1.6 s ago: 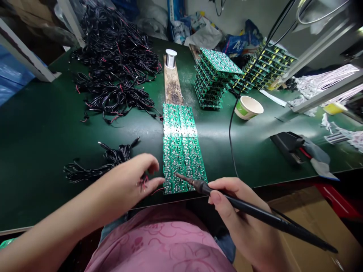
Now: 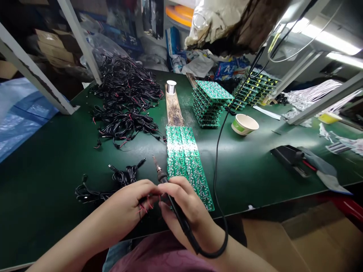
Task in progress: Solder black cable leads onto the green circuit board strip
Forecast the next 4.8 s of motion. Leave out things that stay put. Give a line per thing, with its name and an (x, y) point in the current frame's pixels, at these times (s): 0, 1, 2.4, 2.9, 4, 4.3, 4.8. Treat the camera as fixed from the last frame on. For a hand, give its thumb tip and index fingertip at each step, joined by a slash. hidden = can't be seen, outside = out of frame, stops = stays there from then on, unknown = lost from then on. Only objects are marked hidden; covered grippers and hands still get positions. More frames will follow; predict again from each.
black soldering iron: (177, 209) (236, 230) (245, 228) (233, 228) (239, 226) (238, 222) (230, 214)
bunch of coiled black cables: (113, 186) (116, 188) (121, 188) (118, 188) (115, 185) (119, 179) (117, 185)
left hand: (157, 197)/(158, 205) (162, 203)/(162, 208) (159, 207)/(165, 214) (163, 198)/(160, 206) (160, 196)/(162, 190) (156, 189)/(161, 196) (162, 195)/(161, 203)
right hand: (167, 205)/(157, 191) (210, 219)/(207, 217) (220, 214)/(215, 210) (206, 215)/(203, 212) (212, 210)/(208, 209) (212, 208)/(208, 208) (205, 201)/(202, 200)

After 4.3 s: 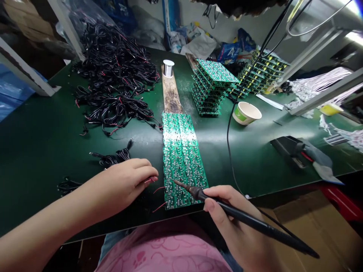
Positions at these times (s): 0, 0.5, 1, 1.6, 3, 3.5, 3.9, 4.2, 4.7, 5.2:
black soldering iron: (238, 215) (229, 207) (226, 199) (233, 223) (192, 198) (186, 193) (189, 188) (213, 189) (238, 190) (237, 193)
bunch of coiled black cables: (102, 170) (102, 177) (102, 178) (101, 179) (94, 173) (90, 172) (101, 200) (101, 200) (110, 190) (109, 186)
single coiled black cable: hidden hidden hidden hidden hidden hidden hidden (140, 164) (148, 162) (142, 160)
left hand: (150, 179)/(156, 186) (157, 185)/(156, 193) (159, 186)/(158, 193) (159, 187)/(158, 193) (155, 183)/(152, 187) (148, 187)/(155, 190) (144, 165)/(153, 159) (149, 147)/(150, 143) (156, 162)/(159, 163) (157, 165)/(159, 169)
right hand: (210, 200)/(206, 199) (203, 192)/(199, 191) (203, 189)/(198, 188) (202, 210)/(200, 204) (164, 194)/(165, 179) (171, 184)/(162, 174) (174, 179)/(166, 169) (190, 178)/(189, 167) (209, 181)/(213, 169) (210, 185)/(212, 174)

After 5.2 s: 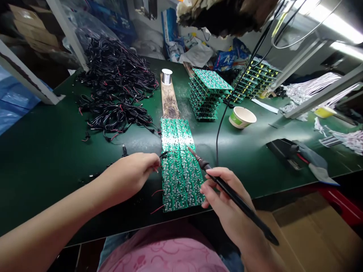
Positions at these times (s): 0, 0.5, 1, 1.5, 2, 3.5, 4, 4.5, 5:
black soldering iron: (231, 194) (225, 198) (217, 191) (215, 200) (243, 205) (218, 202) (225, 201) (224, 203) (228, 202)
bunch of coiled black cables: (111, 187) (102, 184) (102, 183) (102, 184) (102, 181) (102, 182) (102, 183) (102, 183) (106, 177)
single coiled black cable: (141, 162) (134, 158) stops
left hand: (156, 168)/(158, 173) (158, 177)/(159, 181) (158, 178)/(158, 183) (157, 179)/(157, 184) (155, 183)/(160, 184) (161, 181)/(160, 186) (160, 181)/(158, 187) (161, 181)/(158, 186) (157, 177)/(160, 181)
right hand: (206, 187)/(208, 176) (202, 189)/(197, 189) (195, 184)/(192, 186) (191, 191)/(187, 188) (213, 189)/(211, 189) (194, 192)/(192, 195) (199, 191)/(197, 192) (198, 194)/(196, 195) (203, 190)/(201, 190)

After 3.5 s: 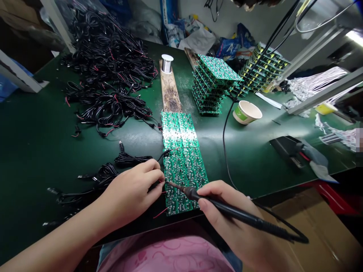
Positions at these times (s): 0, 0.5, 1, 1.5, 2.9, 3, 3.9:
black soldering iron: (230, 209) (238, 209) (237, 211) (242, 211) (225, 186) (225, 186) (235, 191)
bunch of coiled black cables: (95, 190) (95, 191) (94, 190) (98, 185) (96, 179) stops
left hand: (163, 182)/(162, 187) (161, 182)/(160, 188) (163, 182)/(160, 187) (159, 178)/(161, 181) (162, 170)/(158, 177) stops
right hand: (202, 198)/(200, 200) (208, 197)/(205, 197) (207, 200)/(204, 201) (212, 195)/(210, 195) (200, 177)/(197, 180) (199, 176)/(197, 180) (207, 179)/(205, 178)

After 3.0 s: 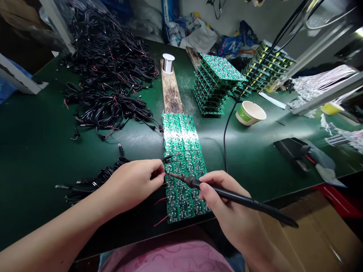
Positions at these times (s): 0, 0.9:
black soldering iron: (230, 195) (242, 201)
right hand: (202, 183)/(200, 187) (210, 187)/(208, 186)

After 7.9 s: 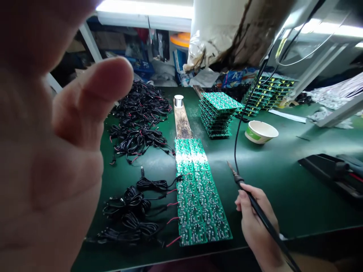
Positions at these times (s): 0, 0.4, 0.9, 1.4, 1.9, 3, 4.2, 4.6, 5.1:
black soldering iron: (258, 209) (258, 215) (259, 205) (202, 188) (232, 191) (228, 201) stops
single coiled black cable: (152, 184) (152, 184) (156, 176) (141, 175) (131, 179) stops
right hand: (242, 192)/(240, 186) (239, 193)/(237, 188) (235, 188)/(230, 182) (182, 184)/(182, 171) (210, 181)/(206, 178) (202, 190)/(198, 190) stops

